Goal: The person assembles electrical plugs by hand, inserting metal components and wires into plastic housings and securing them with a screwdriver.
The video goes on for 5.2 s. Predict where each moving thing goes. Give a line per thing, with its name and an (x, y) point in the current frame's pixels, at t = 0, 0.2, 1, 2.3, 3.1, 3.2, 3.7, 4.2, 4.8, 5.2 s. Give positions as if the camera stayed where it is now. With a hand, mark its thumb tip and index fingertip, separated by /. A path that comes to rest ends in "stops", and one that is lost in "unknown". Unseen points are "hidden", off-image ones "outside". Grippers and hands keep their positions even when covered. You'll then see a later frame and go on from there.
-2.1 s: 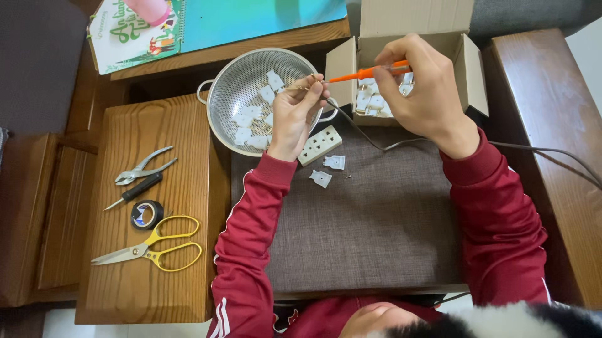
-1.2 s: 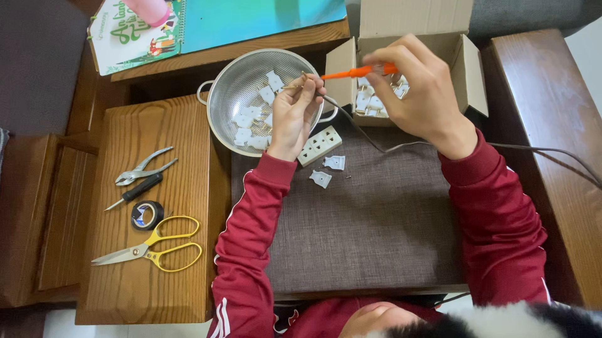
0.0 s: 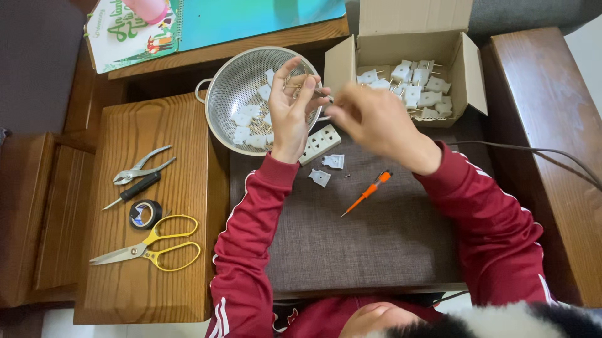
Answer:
dark brown power cord: (461, 143) (458, 142) (380, 161) (376, 166) (377, 167) (376, 167) (377, 163) (391, 156) (383, 163) (380, 170)
left hand: (313, 79)/(299, 60) (318, 81)/(305, 64) (312, 79)/(303, 68) (322, 83)/(314, 70) (326, 85)/(321, 72) (324, 84)/(318, 70) (316, 79)/(310, 62) (313, 77)/(310, 68) (319, 82)/(319, 70) (322, 101)/(323, 87)
right hand: (329, 112)/(340, 107) (326, 106)/(336, 94) (333, 97)/(331, 94) (337, 107)/(337, 103) (338, 97)/(340, 96) (340, 88)/(338, 93) (332, 105)/(330, 104) (334, 100)/(330, 98) (339, 103)/(335, 96) (344, 109)/(345, 101)

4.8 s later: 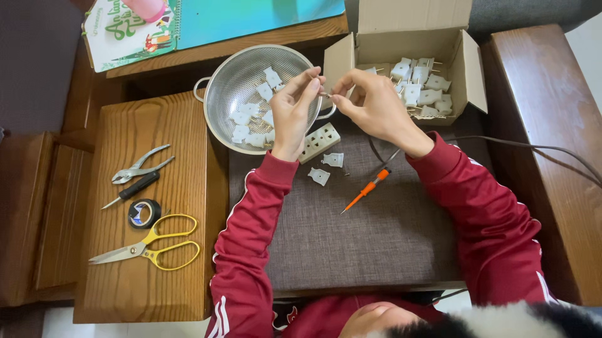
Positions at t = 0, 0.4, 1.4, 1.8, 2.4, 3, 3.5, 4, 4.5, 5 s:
dark brown power cord: (382, 161) (379, 168) (372, 189) (359, 191) (364, 184) stops
brass plug pin: hidden hidden (342, 143) (338, 137) (332, 128) (343, 120) stops
left hand: (318, 80)/(317, 67) (321, 99)/(321, 85) (346, 157)/(349, 153) (337, 154)/(339, 149) (335, 145)/(339, 142) (343, 137)/(346, 132) stops
right hand: (338, 101)/(334, 93) (343, 106)/(344, 99) (348, 144)/(351, 141) (343, 152)/(345, 150) (341, 138)/(345, 139) (348, 127)/(348, 124) (349, 131)/(348, 128) stops

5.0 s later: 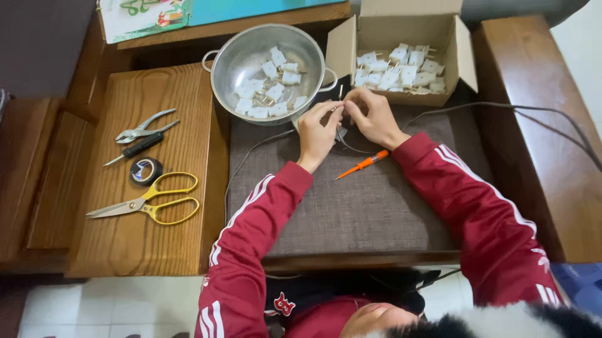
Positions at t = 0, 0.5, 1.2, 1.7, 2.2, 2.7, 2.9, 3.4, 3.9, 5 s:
dark brown power cord: (362, 151) (364, 152) (362, 152) (362, 152) (362, 152) (362, 152) (363, 153) (362, 153) (363, 152) (421, 112)
brass plug pin: (340, 93) (341, 92) (341, 93) (341, 93) (339, 94) (340, 94) (340, 95) (338, 94) (336, 94) (327, 88)
left hand: (338, 108)/(343, 102) (338, 106)/(343, 102) (338, 107)/(341, 102) (339, 107)/(342, 101) (338, 107)/(341, 102) (339, 108)/(342, 103) (338, 108)/(342, 103) (338, 108)/(341, 102) (340, 106)/(341, 102) (323, 68)/(311, 49)
right hand: (346, 102)/(343, 101) (346, 100)/(344, 104) (348, 99)/(345, 105) (352, 94)/(348, 110) (349, 100)/(345, 104) (349, 95)/(348, 113) (351, 94)/(345, 107) (350, 94)/(346, 110) (338, 118)/(336, 114) (340, 83)/(334, 88)

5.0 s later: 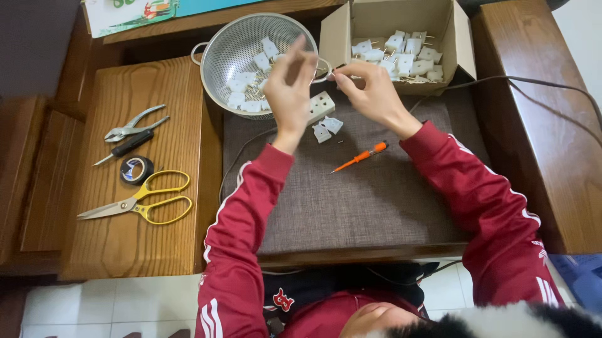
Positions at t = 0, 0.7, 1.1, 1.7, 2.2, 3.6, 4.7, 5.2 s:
brass plug pin: (321, 79) (317, 92) (320, 87) hidden hidden hidden hidden (326, 67)
left hand: (315, 58)/(302, 38) (313, 60)/(313, 43) (321, 66)/(326, 50) (326, 69)/(332, 55) (326, 70)/(333, 67) (331, 72)/(339, 71) (332, 72)/(342, 80) (331, 71)/(344, 69)
right hand: (334, 74)/(327, 79) (332, 85)/(332, 91) (336, 78)/(338, 85) (338, 76)/(340, 84) (338, 76)/(340, 81) (345, 74)/(345, 78) (345, 76)/(350, 80) (347, 75)/(352, 77)

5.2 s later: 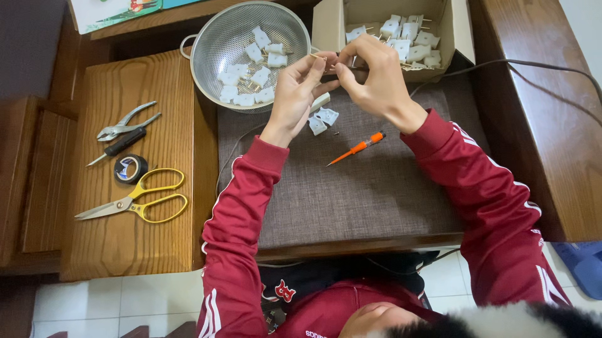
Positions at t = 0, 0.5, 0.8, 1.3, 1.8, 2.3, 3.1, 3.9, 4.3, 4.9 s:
orange screwdriver: (357, 147) (357, 147) (357, 147) (357, 147) (357, 147) (360, 151) (377, 44) (373, 47) (373, 51) (375, 46)
dark brown power cord: (417, 89) (416, 89) (415, 89) (415, 90) (443, 77) (390, 107) (391, 114) (390, 118) stops
brass plug pin: (317, 57) (317, 57) (317, 57) (315, 56) (310, 57) (299, 52) (312, 57) (320, 63) (326, 69) (325, 67)
left hand: (322, 61)/(336, 59) (323, 62)/(333, 60) (323, 63)/(332, 61) (321, 61)/(330, 59) (317, 61)/(325, 57) (308, 56)/(317, 53) (321, 62)/(330, 58) (327, 67)/(335, 64) (334, 74)/(341, 72) (332, 72)/(338, 70)
right hand: (339, 65)/(344, 67) (337, 65)/(343, 67) (337, 65)/(342, 67) (334, 63)/(341, 65) (342, 59)/(350, 52) (366, 148)/(366, 144) (371, 39)/(381, 39) (378, 41)/(388, 32) (368, 35)/(369, 27) (382, 29)/(383, 22)

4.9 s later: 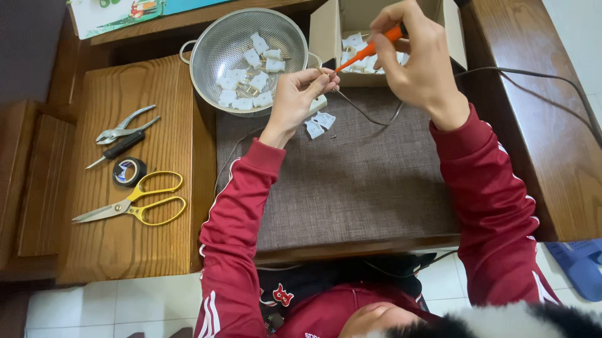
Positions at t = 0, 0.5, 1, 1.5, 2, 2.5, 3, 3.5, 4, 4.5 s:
right hand: (378, 34)/(378, 27) (369, 28)/(387, 29) (380, 22)/(387, 27) (372, 40)/(381, 25) (371, 30)/(387, 32) (366, 45)/(383, 44) (372, 30)/(390, 51) (377, 29)/(391, 34) (370, 42)/(392, 42) (369, 52)/(383, 53)

